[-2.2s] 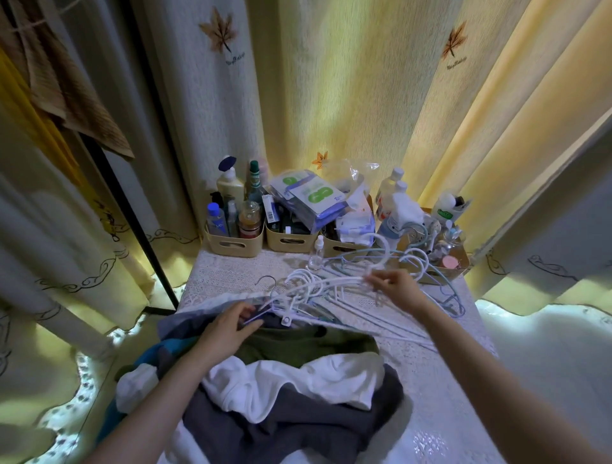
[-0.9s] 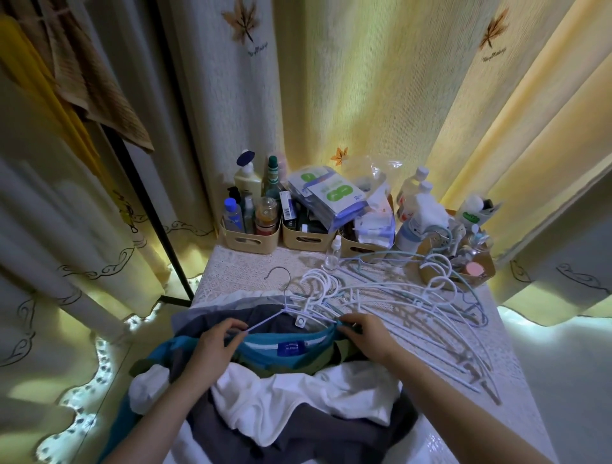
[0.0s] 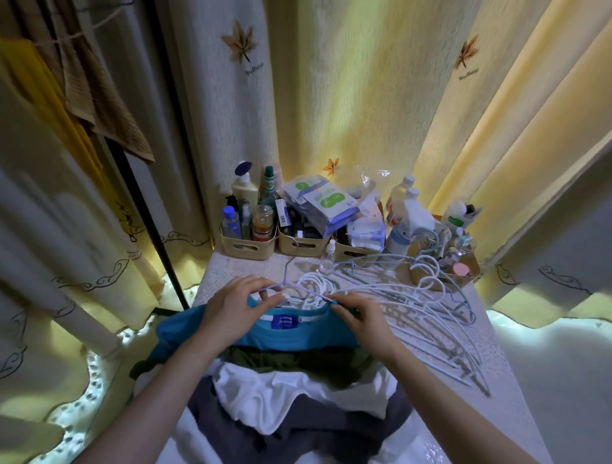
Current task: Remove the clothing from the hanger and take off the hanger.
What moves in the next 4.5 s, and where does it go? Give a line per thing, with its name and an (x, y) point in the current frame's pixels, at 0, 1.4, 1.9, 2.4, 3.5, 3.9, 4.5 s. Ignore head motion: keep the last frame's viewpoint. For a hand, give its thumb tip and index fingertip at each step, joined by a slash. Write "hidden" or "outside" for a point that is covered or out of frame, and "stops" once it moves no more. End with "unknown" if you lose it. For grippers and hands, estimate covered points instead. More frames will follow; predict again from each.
thin blue hanger with metal hook: (285, 292) (292, 300) (433, 296) (427, 313) (427, 328) stops
white plastic hanger: (302, 315) (302, 315) (302, 315) (302, 315) (302, 315) (290, 329) (268, 324)
olive green shirt: (301, 362) (301, 362) (301, 362) (359, 363) (358, 426) stops
teal T-shirt: (282, 330) (291, 334) (299, 340) (307, 369) (293, 397) stops
dark navy shirt: (247, 309) (247, 309) (247, 309) (247, 309) (295, 328) (284, 337) (282, 342)
left hand: (282, 295)/(281, 287) (294, 298)/(293, 302) (267, 359)/(272, 355) (283, 393)/(296, 382) (262, 321)/(256, 305) (254, 325)/(259, 319) (266, 305)/(262, 309)
right hand: (334, 304)/(324, 296) (289, 299)/(283, 290) (445, 276)/(439, 284) (438, 311)/(454, 311) (347, 350)/(343, 349) (322, 339)/(313, 332) (334, 348)/(333, 347)

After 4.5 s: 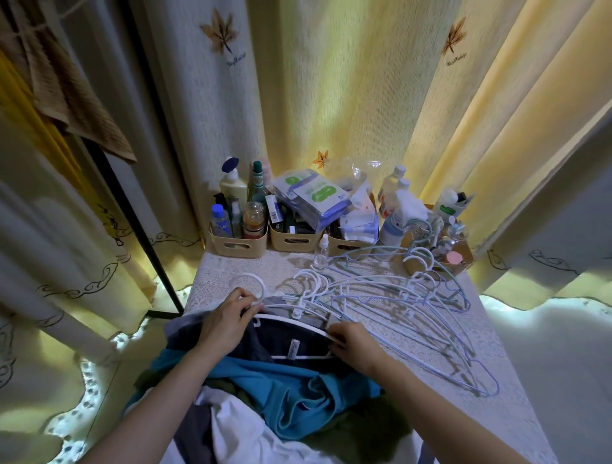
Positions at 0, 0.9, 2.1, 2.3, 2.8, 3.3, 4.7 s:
white plastic hanger: (263, 323) (267, 321) (398, 313) (418, 313) (415, 316) (415, 316) hidden
white plastic hanger: (298, 310) (298, 310) (298, 310) (298, 310) (295, 318) (266, 319) (304, 303)
dark navy shirt: (277, 344) (284, 345) (310, 347) (308, 343) (282, 345) stops
gray T-shirt: (191, 323) (191, 323) (191, 323) (191, 323) (281, 321) (277, 327) (303, 318)
left hand: (260, 304)/(257, 308) (266, 304)/(267, 316) (279, 371)/(272, 379) (280, 359)/(273, 371) (251, 322)/(242, 318) (267, 324)/(267, 310) (292, 301)/(291, 290)
right hand: (332, 343)/(331, 343) (345, 350)/(325, 336) (426, 330)/(430, 320) (435, 330)/(442, 319) (318, 317)/(324, 312) (278, 316)/(279, 320) (321, 300)/(323, 301)

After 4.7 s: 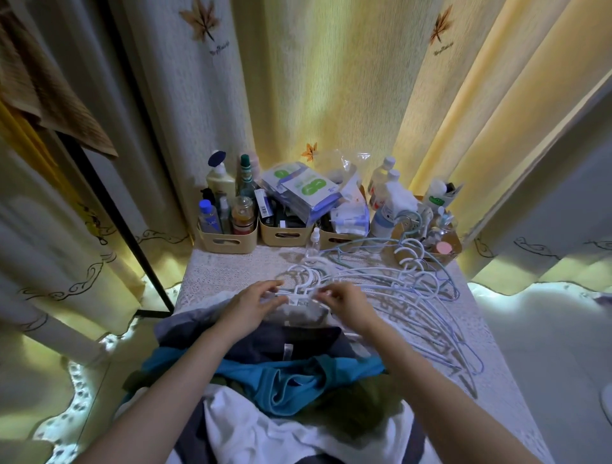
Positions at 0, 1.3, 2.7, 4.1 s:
white plastic hanger: (296, 298) (293, 301) (285, 299) (391, 302)
gray T-shirt: (296, 315) (302, 317) (301, 309) (334, 333)
left hand: (284, 296)/(283, 285) (264, 304)/(257, 293) (280, 293)/(273, 307) (306, 371)/(310, 373)
right hand: (314, 294)/(315, 296) (303, 360)/(308, 369) (337, 294)/(327, 284) (371, 314)/(378, 321)

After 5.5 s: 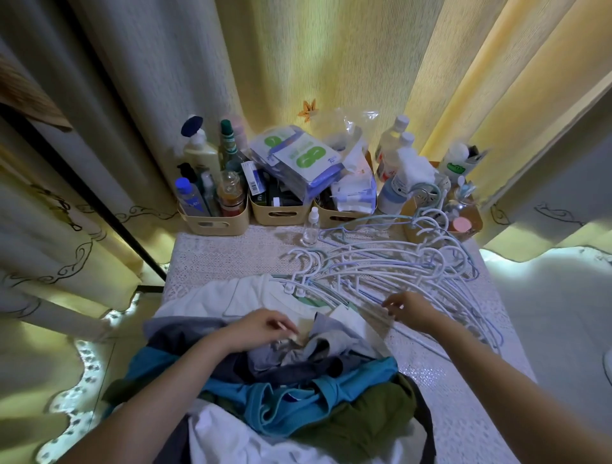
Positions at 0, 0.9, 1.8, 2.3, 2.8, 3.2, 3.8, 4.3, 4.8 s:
white plastic hanger: (290, 285) (256, 293) (297, 296) (420, 288) (426, 290) (420, 295) hidden hidden hidden
white plastic hanger: (301, 289) (301, 289) (301, 289) (301, 289) (301, 289) (301, 289) (269, 292) (268, 295) (272, 288)
white polo shirt: (253, 300) (266, 325) (279, 342) (273, 368) (308, 360) (274, 324) (267, 337) stops
white T-shirt: hidden hidden hidden (265, 313) (265, 313) (279, 302) (263, 312) (280, 319) (285, 319)
left hand: (291, 332)/(299, 330) (255, 279)/(253, 280) (301, 301)/(301, 302) (281, 363)/(266, 375) (310, 355)/(307, 372) (253, 285)/(249, 278) (238, 302)/(241, 299) (254, 296)/(257, 299) (267, 302)/(261, 282)
right hand: (392, 306)/(383, 307) (294, 303)/(289, 291) (289, 312)/(288, 297) (443, 282)/(439, 289) (433, 300)/(450, 297) (336, 307)/(333, 301) (295, 293)/(290, 287) (337, 316)/(343, 317) (346, 318)/(342, 318)

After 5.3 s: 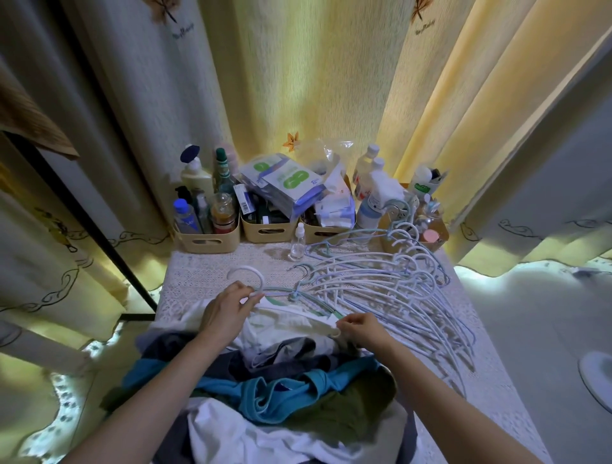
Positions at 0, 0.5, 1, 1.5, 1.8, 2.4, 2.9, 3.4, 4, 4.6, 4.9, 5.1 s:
white plastic hanger: (260, 302) (248, 298) (341, 279) (405, 310) (403, 309) (403, 309) (403, 309) hidden hidden hidden hidden hidden
thin blue hanger with metal hook: hidden hidden hidden hidden hidden hidden hidden hidden hidden (248, 302) (233, 298) (229, 301)
light blue plastic hanger: (294, 295) (294, 295) (294, 295) (294, 295) (294, 295) (294, 295) (287, 300) (248, 297) (258, 295) stops
white T-shirt: (287, 323) (287, 327) (273, 313) (273, 311) (266, 330) (259, 327) stops
white T-shirt: hidden hidden hidden hidden (239, 307) (269, 313) (257, 317) (251, 320) (252, 315) (258, 315) (252, 315) (252, 315)
left hand: (261, 294)/(258, 306) (248, 281)/(246, 299) (259, 299)/(251, 284) (257, 308)/(256, 306) (270, 331)/(258, 328) (262, 300)/(248, 302) (255, 302)/(248, 296) (205, 312)/(200, 316) (214, 313)/(205, 318) (249, 306)/(248, 301) (229, 298)/(232, 307) (225, 299)/(226, 311)
right hand: (338, 324)/(337, 331) (367, 324)/(356, 324) (353, 280)/(345, 279) (423, 318)/(424, 316) (371, 300)/(368, 296) (313, 322)/(321, 334) (332, 315)/(331, 324) (342, 322)/(345, 335) (315, 308)/(316, 309) (296, 307)/(294, 307) (326, 312)/(333, 327) (333, 317)/(347, 328)

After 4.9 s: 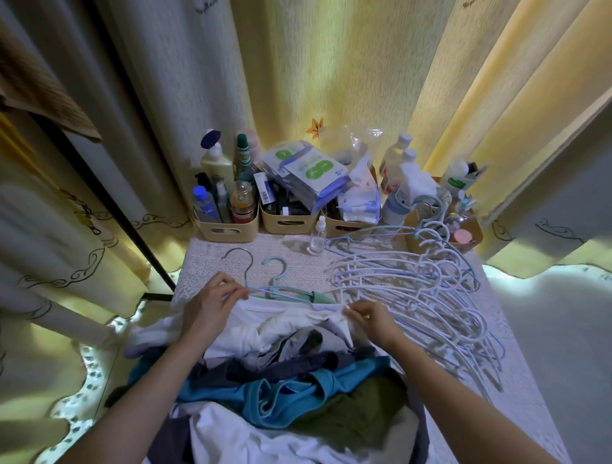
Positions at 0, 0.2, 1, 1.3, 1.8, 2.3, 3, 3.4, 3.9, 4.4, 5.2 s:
thin blue hanger with metal hook: (249, 292) (245, 294) (246, 284) (248, 276) (275, 286) (358, 268) (434, 308) (426, 307) hidden hidden hidden
light blue plastic hanger: (273, 291) (273, 291) (273, 291) (273, 291) (273, 291) (273, 291) (273, 291) (276, 286) (251, 274) (246, 279) (328, 281)
white T-shirt: (268, 311) (268, 311) (272, 310) (267, 312) (254, 320) (263, 314) (279, 316) (258, 310) stops
light green shirt: (301, 298) (301, 298) (301, 298) (301, 298) (301, 298) (301, 298) (301, 298) (259, 275) (235, 248) (252, 248) (292, 297)
left hand: (245, 292)/(248, 301) (240, 292)/(241, 304) (243, 279)/(245, 295) (245, 272)/(251, 285) (271, 288)/(271, 305) (259, 305)/(253, 297) (251, 309)/(231, 287) (228, 303)/(218, 305) (230, 285)/(234, 287) (247, 273)/(243, 282) (269, 298)/(259, 274)
right hand: (344, 311)/(351, 329) (351, 317)/(366, 331) (354, 322)/(340, 323) (351, 325)/(346, 335) (349, 268)/(358, 244) (351, 252)/(353, 263) (443, 309)/(459, 307) (314, 295)/(310, 282) (275, 275)/(269, 272) (322, 297)/(319, 287) (333, 274)/(331, 279)

